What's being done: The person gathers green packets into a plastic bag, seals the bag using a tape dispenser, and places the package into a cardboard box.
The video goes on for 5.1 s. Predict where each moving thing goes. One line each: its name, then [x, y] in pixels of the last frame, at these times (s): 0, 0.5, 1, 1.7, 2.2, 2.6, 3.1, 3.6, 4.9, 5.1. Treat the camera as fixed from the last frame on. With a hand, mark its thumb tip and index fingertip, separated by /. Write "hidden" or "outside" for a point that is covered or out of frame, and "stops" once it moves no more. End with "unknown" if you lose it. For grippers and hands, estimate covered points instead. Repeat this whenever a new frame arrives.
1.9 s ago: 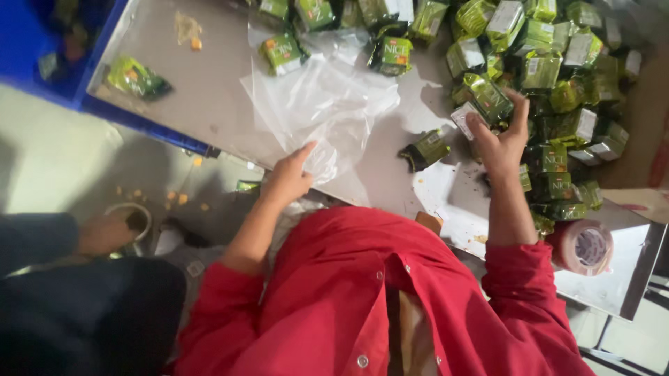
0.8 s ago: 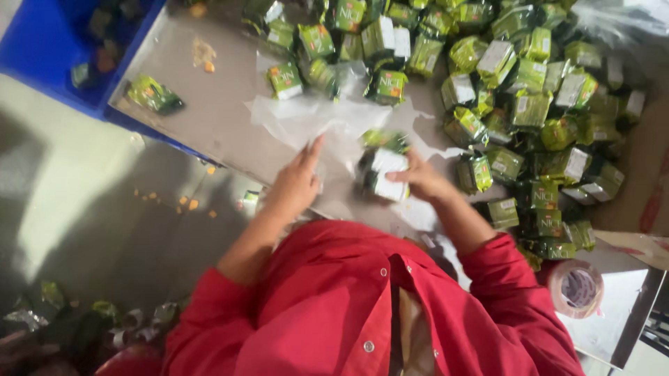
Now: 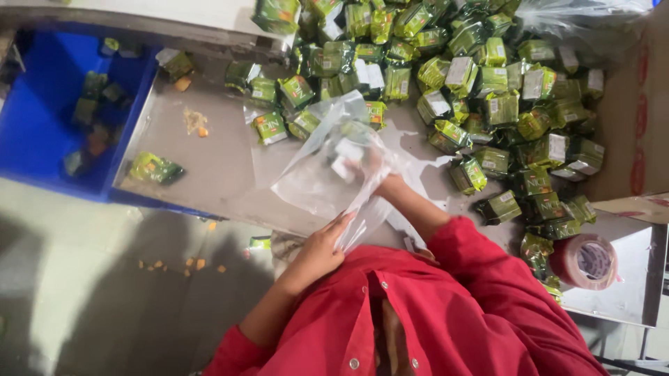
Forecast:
clear plastic bag: [334, 167] [360, 188] [360, 181] [358, 188] [350, 164] [347, 171] [343, 189] [342, 197] [340, 192] [346, 187]
bunch of green packets: [350, 155] [366, 152] stops
bunch of green packets: hidden [385, 79] [422, 91] [416, 125] [364, 213] [323, 191] [317, 185] stops
bunch of green packets: hidden hidden hidden hidden hidden hidden hidden [375, 110] [520, 72] [489, 62]
left hand: [336, 247]/[353, 211] [335, 254]/[344, 224] [332, 252]/[344, 220] [339, 235]/[346, 204] [342, 224]/[343, 176] [330, 243]/[338, 210] [307, 262]/[323, 227] [313, 255]/[326, 232] [319, 239]/[331, 216] [320, 236]/[333, 212]
right hand: [348, 165]/[353, 139] [377, 87]/[385, 64] [396, 130]/[406, 97] [412, 141]/[415, 108] [379, 213]/[353, 187] [343, 214]/[337, 193] [363, 208]/[357, 189] [386, 115]/[374, 107] [468, 90]/[520, 59] [446, 76]/[495, 45]

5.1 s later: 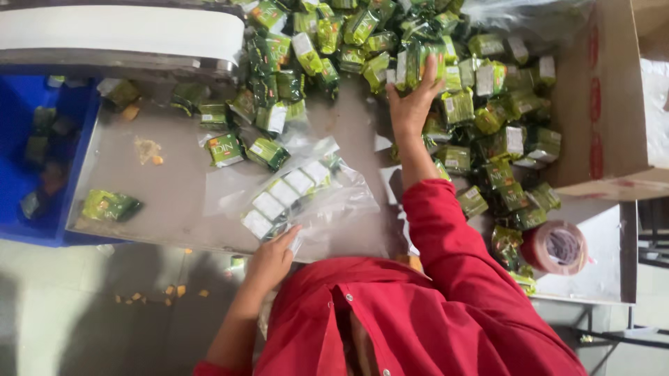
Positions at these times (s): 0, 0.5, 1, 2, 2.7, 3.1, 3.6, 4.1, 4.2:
clear plastic bag: [308, 198] [303, 196] [298, 178] [313, 189] [308, 176] [304, 167] [303, 163] [314, 169] [312, 172]
bunch of green packets: [418, 66] [400, 125] [328, 192] [331, 165] stops
pair of green packets: hidden hidden hidden [397, 131] [383, 186] [305, 207] [296, 192] stops
single green packet: [470, 202] [470, 202] [470, 202] [470, 202] [470, 202] [470, 202] [470, 202] [446, 192] [435, 190]
left hand: [287, 249]/[298, 224] [295, 246]/[302, 217] [296, 240]/[297, 205] [309, 256]/[318, 224] [315, 241]/[317, 204] [312, 238]/[314, 202] [308, 244]/[316, 210] [305, 237]/[311, 203] [305, 237]/[310, 203]
right hand: [394, 80]/[433, 47] [421, 139]/[399, 109] [337, 189]/[326, 187] [390, 153]/[391, 127] [408, 160]/[371, 159] [314, 215]/[309, 190] [338, 203]/[342, 193] [451, 205]/[451, 178] [440, 204]/[443, 181]

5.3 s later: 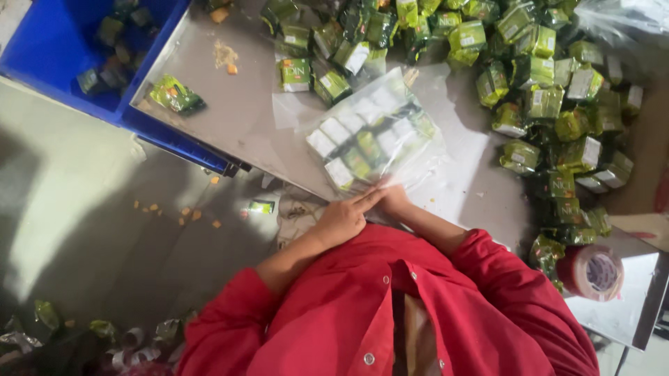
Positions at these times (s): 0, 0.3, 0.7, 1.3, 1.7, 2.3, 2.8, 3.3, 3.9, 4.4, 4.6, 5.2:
clear plastic bag: [374, 136] [379, 136] [372, 140] [374, 134] [373, 135] [375, 136] [376, 140] [376, 140] [384, 135] [386, 135] [392, 136] outside
red tape roll dispenser: [593, 273] [593, 273] [593, 273] [581, 256] [584, 258] [600, 265] [617, 271] stops
strip of clear tape: hidden hidden hidden hidden hidden [609, 269] [465, 195] [447, 194] [369, 174] hidden hidden hidden
left hand: [360, 212]/[386, 185] [348, 218]/[371, 192] [334, 217]/[352, 206] [332, 191]/[358, 166] [331, 190]/[356, 167] [334, 191]/[360, 168] [470, 204]/[458, 202] [447, 190]/[442, 192] [366, 165]/[373, 158] [348, 190]/[352, 177] [385, 206]/[396, 202] [324, 162]/[325, 151]
right hand: [366, 188]/[363, 184] [383, 217]/[377, 216] [422, 174]/[423, 146] [578, 260]/[585, 261] [583, 253]/[583, 249] [606, 274]/[602, 259] [465, 196]/[474, 195] [453, 208]/[454, 182] [379, 202]/[368, 185] [394, 195]/[395, 162] [390, 167]/[377, 149] outside

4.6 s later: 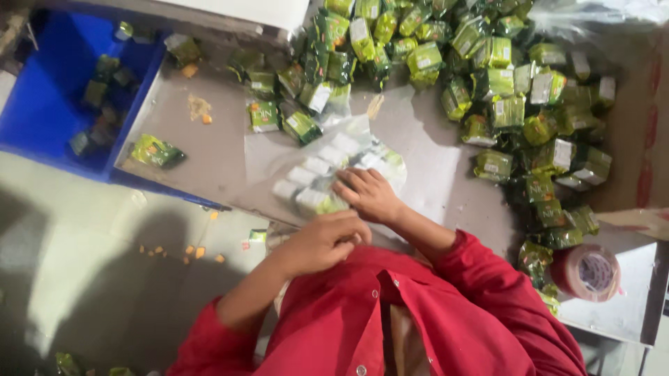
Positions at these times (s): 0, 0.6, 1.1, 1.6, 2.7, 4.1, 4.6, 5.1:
clear plastic bag: [337, 172] outside hidden hidden hidden hidden hidden hidden
clear plastic bag: hidden hidden [311, 169] [337, 187] [332, 195] [332, 195] [330, 197] [326, 188]
bunch of green packets: hidden hidden hidden [319, 88] [304, 136] [302, 140] [290, 150] [340, 144]
left hand: [344, 239]/[354, 235] [289, 200]/[288, 188] [324, 217]/[329, 205] [332, 229]/[336, 221] [345, 229]/[340, 228] [338, 232]/[338, 227] [341, 230]/[340, 227] [336, 222]/[335, 217]
right hand: [349, 197]/[332, 182] [548, 10]/outside outside [305, 123]/[304, 104] [318, 146]/[306, 126] [321, 155]/[297, 137] [295, 172]/[288, 134] [334, 161]/[354, 116]

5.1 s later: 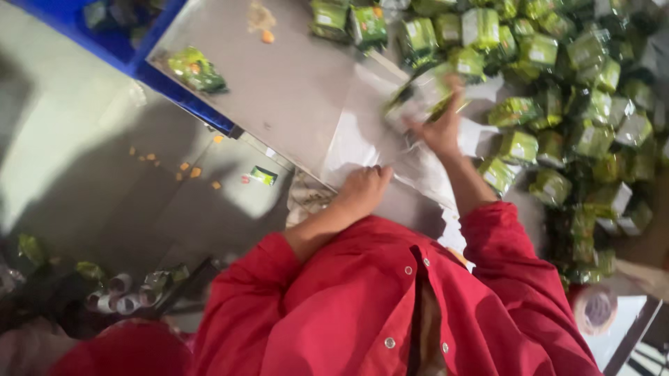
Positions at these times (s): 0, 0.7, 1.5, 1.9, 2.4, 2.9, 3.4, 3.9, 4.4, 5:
clear plastic bag: [382, 141] [373, 105] [368, 111] [376, 106] [383, 106] [384, 111] [382, 108] [379, 106] [385, 106] [393, 109]
bunch of green packets: [420, 99] [444, 104] [438, 103] [430, 109] [432, 109] [437, 107] stops
left hand: [381, 180]/[382, 175] [378, 169]/[391, 160] [386, 180]/[384, 180] [396, 182]/[382, 175] [392, 182]/[384, 177] [363, 177]/[378, 168] [376, 175]/[371, 170] [375, 167]/[367, 166] [381, 166]/[384, 163] [348, 161]/[354, 153]
right hand: [403, 115]/[453, 74] [416, 128]/[464, 95] [411, 126]/[463, 96] [404, 130]/[447, 108] [406, 129]/[449, 106] [411, 128]/[454, 104] [413, 127]/[455, 106] [411, 128]/[451, 105] [411, 128]/[450, 105] [416, 125]/[453, 100]

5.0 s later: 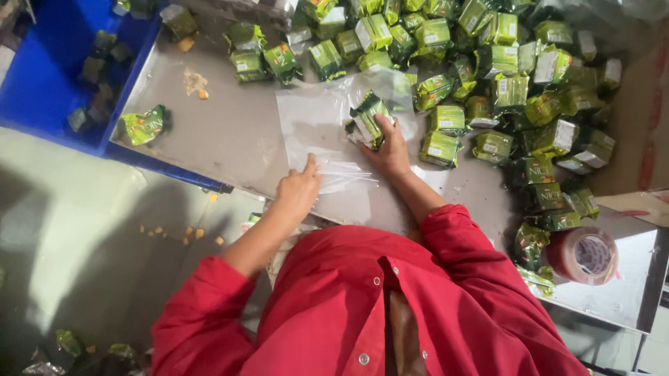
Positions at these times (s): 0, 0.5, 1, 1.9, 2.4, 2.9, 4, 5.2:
clear plastic bag: [340, 131] [335, 113] [334, 147] [341, 149] [339, 150] [340, 148] [337, 149] [334, 139]
bunch of green packets: [369, 121] [351, 148] [349, 108] [353, 113] stops
bunch of green packets: [440, 148] [440, 148] [440, 148] [439, 160] [451, 118] [442, 126] [481, 90] [299, 143]
left hand: [311, 188]/[315, 179] [333, 167]/[340, 125] [337, 217]/[357, 182] [326, 208]/[340, 187] [327, 210]/[339, 189] [329, 212]/[341, 189] [328, 211]/[337, 192] [318, 204]/[329, 175]
right hand: [360, 139]/[380, 109] [359, 168]/[346, 143] [341, 112]/[355, 92] [433, 187]/[429, 180] [450, 135]/[449, 103] [431, 145]/[446, 117] [474, 105]/[500, 80] [309, 156]/[304, 147]

